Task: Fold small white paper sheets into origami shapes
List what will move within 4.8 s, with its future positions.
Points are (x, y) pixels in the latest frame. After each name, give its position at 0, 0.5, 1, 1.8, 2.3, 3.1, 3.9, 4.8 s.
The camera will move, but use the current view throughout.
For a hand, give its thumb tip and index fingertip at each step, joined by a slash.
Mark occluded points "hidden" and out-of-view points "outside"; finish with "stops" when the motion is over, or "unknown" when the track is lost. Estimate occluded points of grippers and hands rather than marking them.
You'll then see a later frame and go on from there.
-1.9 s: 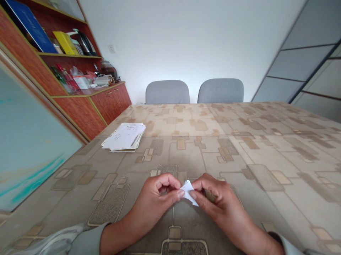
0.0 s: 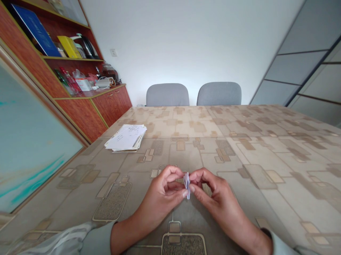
white origami paper boat: (188, 186) (186, 186) (185, 187) (187, 190) (193, 195) (188, 179) (187, 189) (187, 194)
left hand: (190, 191)/(183, 180) (184, 187)/(182, 186) (187, 189)/(183, 178) (190, 194)/(187, 201) (190, 194)/(187, 203) (186, 181)/(183, 190) (187, 190)/(188, 189) (185, 186)/(186, 190)
right hand: (191, 187)/(189, 186) (196, 189)/(189, 191) (192, 187)/(191, 187) (190, 188)/(192, 197) (188, 190)/(191, 199) (190, 186)/(188, 191) (190, 189)/(194, 196) (192, 186)/(192, 193)

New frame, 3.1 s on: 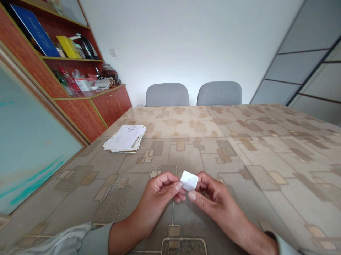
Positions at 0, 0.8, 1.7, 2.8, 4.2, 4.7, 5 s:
white origami paper boat: (189, 181) (187, 191) (188, 196) (192, 185) (189, 187) (189, 181) (196, 165)
left hand: (186, 183)/(183, 192) (187, 192)/(188, 191) (185, 188)/(186, 192) (178, 178)/(178, 183) (182, 183)/(179, 181) (175, 174)/(177, 172) (168, 165)/(171, 156)
right hand: (190, 189)/(188, 193) (191, 192)/(194, 198) (192, 188)/(192, 195) (194, 189)/(194, 185) (195, 185)/(194, 189) (203, 175)/(199, 178) (212, 162)/(209, 165)

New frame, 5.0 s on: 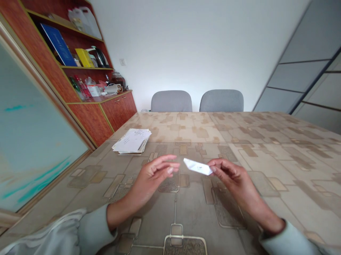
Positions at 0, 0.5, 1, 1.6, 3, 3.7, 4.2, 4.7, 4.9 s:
white origami paper boat: (198, 167) (249, 148) stops
white paper sheet with handwriting: (133, 140) (138, 138) (154, 136) (152, 137) (199, 204) (198, 194) (197, 193) (196, 185) (192, 192)
mostly blank white paper sheet: hidden hidden (165, 138) hidden (153, 160) stops
left hand: (172, 166)/(175, 159) (139, 143)/(137, 143) (148, 143)/(148, 142) (143, 149)/(149, 147) (186, 218)/(193, 212) (185, 214)/(190, 220) outside/(201, 209) (189, 224)/(186, 187) (187, 215)/(181, 184)
right hand: (213, 166)/(210, 168) (260, 151)/(257, 150) (240, 147)/(237, 143) (205, 175)/(198, 166) (207, 212)/(208, 219) (205, 189)/(213, 201) (203, 195)/(210, 200) (207, 182)/(215, 192) (207, 201)/(205, 205)

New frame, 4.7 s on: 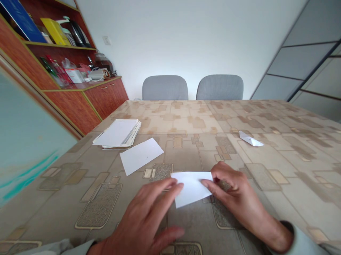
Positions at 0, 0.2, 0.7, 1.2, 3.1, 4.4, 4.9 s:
white paper sheet with handwriting: (191, 187) (186, 196) (185, 189) (186, 186) (187, 188) (192, 195) (188, 195)
left hand: (182, 230)/(179, 187) (180, 220)/(173, 183) (174, 200)/(176, 198) (173, 186)/(179, 170) (179, 207)/(187, 202) (186, 228)/(194, 212) (187, 226)/(193, 212)
right hand: (204, 180)/(213, 192) (204, 202)/(201, 208) (197, 199)/(198, 207) (194, 180)/(202, 185) (205, 188)/(205, 193) (199, 184)/(195, 189) (198, 195)/(196, 202)

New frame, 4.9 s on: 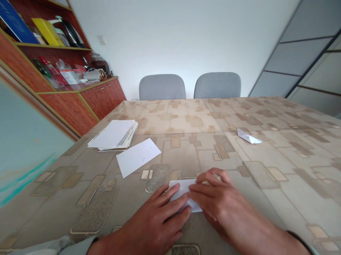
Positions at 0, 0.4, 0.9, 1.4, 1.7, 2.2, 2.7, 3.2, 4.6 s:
white paper sheet with handwriting: (186, 196) (188, 195) (186, 195) (187, 192) (189, 189) (185, 192) (185, 208) (185, 195) (186, 194)
left hand: (185, 228)/(191, 212) (166, 235)/(184, 214) (180, 210)/(178, 205) (177, 203)/(177, 209) (189, 217)/(184, 198) (185, 237)/(193, 236) (179, 216)/(179, 219) (180, 202)/(176, 206) (183, 199)/(186, 192)
right hand: (196, 195)/(194, 203) (206, 221)/(203, 222) (194, 205)/(197, 211) (190, 206)/(195, 213) (194, 198)/(195, 209) (197, 200)/(190, 204) (191, 210)/(198, 217) (199, 211)/(201, 222) (192, 195)/(191, 195)

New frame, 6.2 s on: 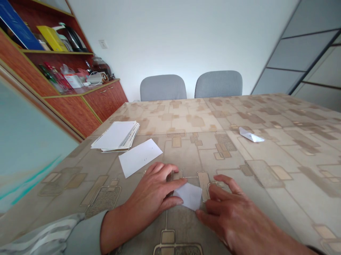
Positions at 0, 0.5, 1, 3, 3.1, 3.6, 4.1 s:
white paper sheet with handwriting: (189, 196) (191, 202) (187, 203) (188, 203) (188, 203) (187, 202) (186, 200)
left hand: (185, 200)/(188, 183) (194, 215)/(196, 194) (186, 217)/(182, 220) (181, 217)/(186, 214) (182, 224)/(186, 216) outside/(193, 220) outside/(196, 221)

